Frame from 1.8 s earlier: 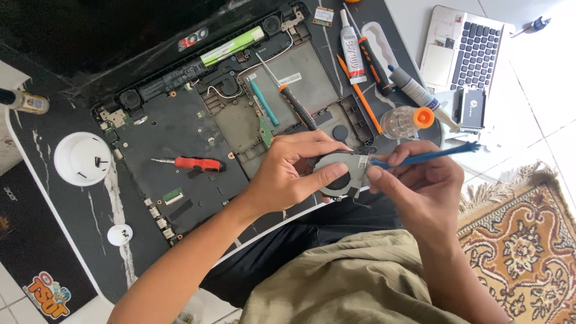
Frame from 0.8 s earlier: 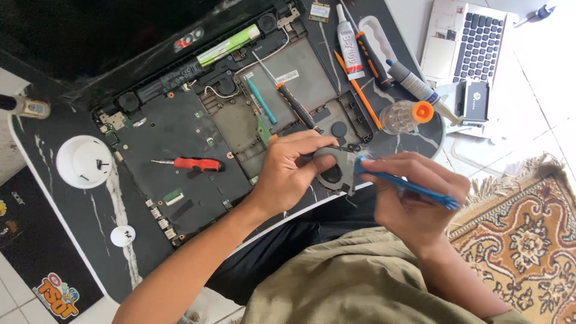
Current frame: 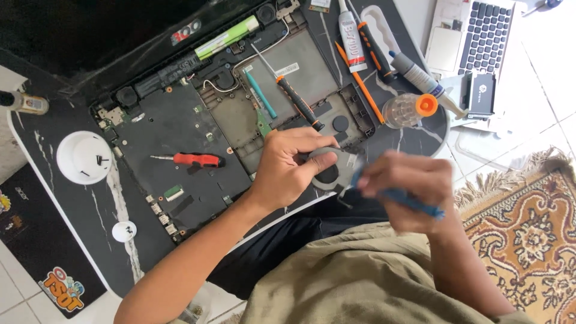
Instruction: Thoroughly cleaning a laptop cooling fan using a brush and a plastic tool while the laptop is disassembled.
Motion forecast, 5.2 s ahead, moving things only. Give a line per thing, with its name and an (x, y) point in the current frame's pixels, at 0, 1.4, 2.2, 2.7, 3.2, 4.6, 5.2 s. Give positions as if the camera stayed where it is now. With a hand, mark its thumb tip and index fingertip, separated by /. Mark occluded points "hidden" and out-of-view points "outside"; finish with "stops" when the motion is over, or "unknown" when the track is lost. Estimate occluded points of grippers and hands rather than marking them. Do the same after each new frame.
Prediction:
silver laptop cooling fan: (333, 168) (326, 166) (330, 167) (339, 170) (336, 171) (254, 191) (300, 150)
small blue brush: (396, 194) (394, 201) (403, 165) (408, 170) (445, 178) (257, 306) (265, 276)
left hand: (336, 153)/(341, 145) (333, 149)/(337, 146) (339, 159)/(339, 145) (345, 162)/(343, 149) (355, 171)/(355, 154) (273, 170)/(265, 162) (306, 155)/(301, 125)
right hand: (369, 176)/(365, 194) (369, 178)/(359, 182) (370, 167)/(386, 165) (371, 169)/(385, 171) (407, 175)/(410, 172) (258, 304)/(240, 298) (269, 272)/(255, 267)

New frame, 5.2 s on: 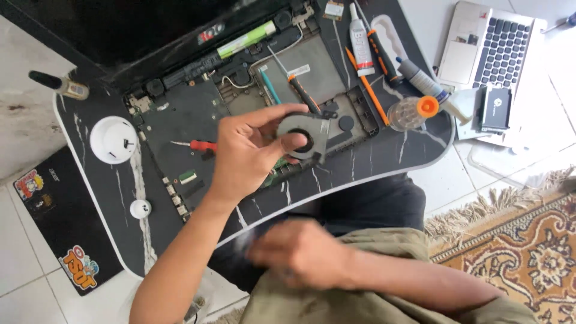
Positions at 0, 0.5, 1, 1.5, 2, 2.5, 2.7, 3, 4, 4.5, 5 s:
silver laptop cooling fan: (303, 136) (283, 154) (276, 149) (265, 150) (256, 148) (271, 150) (278, 149) (287, 157) (295, 143) (330, 171) (338, 135)
small blue brush: (265, 258) (382, 201) (362, 176) (361, 183) (356, 184) (360, 184) (364, 183) (371, 179) (387, 169) (394, 164) (401, 132)
left hand: (308, 140)/(306, 113) (275, 142)/(267, 148) (263, 135)/(257, 147) (259, 139)/(250, 141) (252, 138)/(246, 141) (258, 138)/(251, 145) (263, 138)/(258, 146) (267, 143)/(268, 162) (297, 156)/(282, 130) (320, 176)/(310, 153) (325, 159)/(302, 125)
right hand: (269, 255)/(257, 249) (363, 202)/(361, 213) (343, 165)/(350, 194) (341, 170)/(345, 198) (338, 171)/(341, 197) (341, 171)/(343, 197) (346, 171)/(350, 196) (353, 168)/(370, 197) (369, 166)/(395, 191) (368, 168)/(383, 184) (351, 147)/(390, 165)

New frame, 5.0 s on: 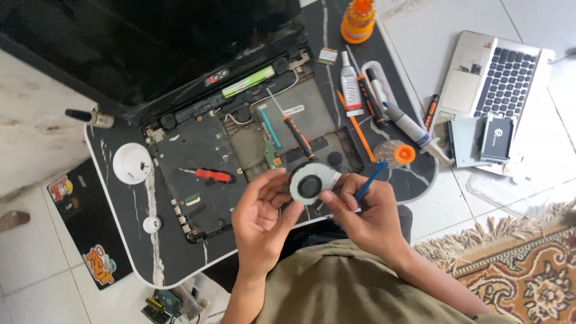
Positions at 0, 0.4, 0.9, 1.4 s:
silver laptop cooling fan: (313, 183) (288, 176) (271, 189) (264, 185)
small blue brush: (367, 184) (346, 177) (329, 185) (325, 171)
left hand: (299, 205)/(283, 171) (265, 186)/(260, 166) (244, 189)/(248, 179) (245, 202)/(242, 182)
right hand: (324, 193)/(357, 212) (303, 184)/(331, 207) (290, 191)/(317, 214) (291, 184)/(314, 200)

